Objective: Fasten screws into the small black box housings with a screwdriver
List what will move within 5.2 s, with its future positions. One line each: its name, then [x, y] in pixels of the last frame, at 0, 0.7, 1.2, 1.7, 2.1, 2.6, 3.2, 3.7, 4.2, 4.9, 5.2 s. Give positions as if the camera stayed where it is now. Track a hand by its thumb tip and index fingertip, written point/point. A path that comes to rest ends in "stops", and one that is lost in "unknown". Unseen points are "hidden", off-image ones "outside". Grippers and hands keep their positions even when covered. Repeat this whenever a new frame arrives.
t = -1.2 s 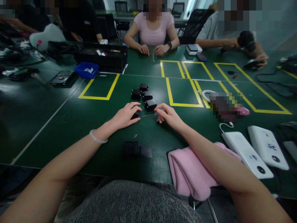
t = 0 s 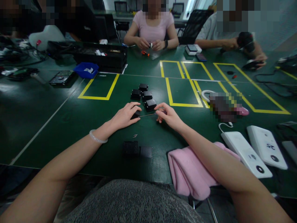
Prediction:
left hand: [138, 118]/[140, 111] [138, 118]/[141, 111] [138, 118]/[140, 111] [138, 118]/[140, 111] [138, 118]/[140, 111] [138, 118]/[140, 111] [137, 118]/[140, 109] [134, 118]/[139, 107] [135, 121]/[138, 106] [132, 115]/[135, 109] [133, 116]/[134, 110]
right hand: [153, 111]/[155, 109] [154, 110]/[156, 111] [155, 108]/[156, 109] [155, 108]/[155, 109] [155, 110]/[155, 110] [154, 110]/[156, 109] [152, 108]/[155, 110] [134, 101]/[136, 101] [136, 101]/[135, 101] [132, 103]/[134, 104] [132, 104]/[134, 104]

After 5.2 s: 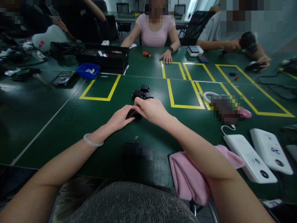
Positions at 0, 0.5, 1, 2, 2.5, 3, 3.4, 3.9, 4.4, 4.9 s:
small screwdriver: hidden [135, 114] [136, 113] [140, 103] [140, 103] [141, 102] [141, 102] [139, 102] [148, 106] [150, 107]
left hand: [134, 117]/[136, 111] [131, 121]/[130, 117] [132, 119]/[131, 119] [132, 133]/[132, 134] [141, 139]/[144, 134] [148, 162]/[152, 150] [145, 152]/[147, 140] [139, 144]/[141, 134] [136, 137]/[137, 133] [125, 131]/[125, 126]
right hand: [133, 105]/[135, 105] [135, 107]/[135, 107] [137, 108]/[135, 107] [140, 96]/[140, 98] [140, 95]/[138, 97] [141, 94]/[140, 97] [141, 95]/[140, 97] [140, 99]/[139, 101] [148, 97]/[151, 100] [149, 98]/[154, 101]

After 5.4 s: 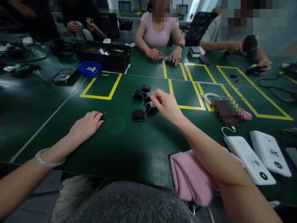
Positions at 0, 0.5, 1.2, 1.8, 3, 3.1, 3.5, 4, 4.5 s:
small screwdriver: [152, 107] [151, 107] [152, 106] [153, 105] [152, 108] [152, 108] [154, 113] hidden hidden
small black box housing: [139, 115] [139, 115] [139, 115] [139, 115] [140, 116] [140, 117] [143, 121] stops
pile of flat black covers: [101, 118] [74, 118] [68, 117] [55, 126] stops
left hand: [102, 120]/[101, 115] [76, 119]/[74, 114] [69, 118]/[68, 113] [104, 110]/[105, 111] [142, 118]/[146, 109] [142, 118]/[146, 109] [145, 123]/[149, 115] [146, 116]/[150, 112] [145, 110]/[150, 103]
right hand: [151, 97]/[155, 101] [150, 97]/[155, 101] [150, 96]/[154, 101] [152, 95]/[155, 100] [150, 98]/[153, 101] [150, 98]/[152, 102] [150, 103]/[151, 106] [151, 108]/[152, 110] [154, 108]/[152, 107]

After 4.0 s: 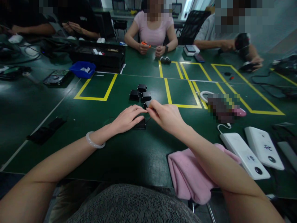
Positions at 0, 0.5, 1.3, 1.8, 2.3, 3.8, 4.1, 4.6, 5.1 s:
left hand: [144, 116]/[148, 112] [142, 110]/[147, 103] [139, 125]/[145, 117] [138, 125]/[144, 115] [138, 125]/[144, 116] [137, 123]/[140, 116] stops
right hand: [148, 108]/[149, 110] [151, 108]/[149, 107] [151, 107]/[149, 105] [153, 109]/[151, 109] [154, 110]/[153, 110] [154, 108]/[156, 109] [154, 107]/[156, 111] [154, 108]/[155, 110] [155, 107]/[156, 108]

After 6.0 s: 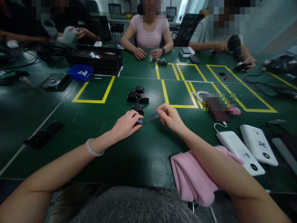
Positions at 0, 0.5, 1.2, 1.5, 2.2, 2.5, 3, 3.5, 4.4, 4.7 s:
right hand: [156, 110]/[158, 112] [151, 103]/[153, 108] [153, 105]/[155, 112] [155, 108]/[153, 107] [153, 107]/[154, 112] [154, 108]/[153, 109] [155, 107]/[155, 109] [156, 107]/[157, 109] [155, 109]/[156, 111] [155, 110]/[156, 113]

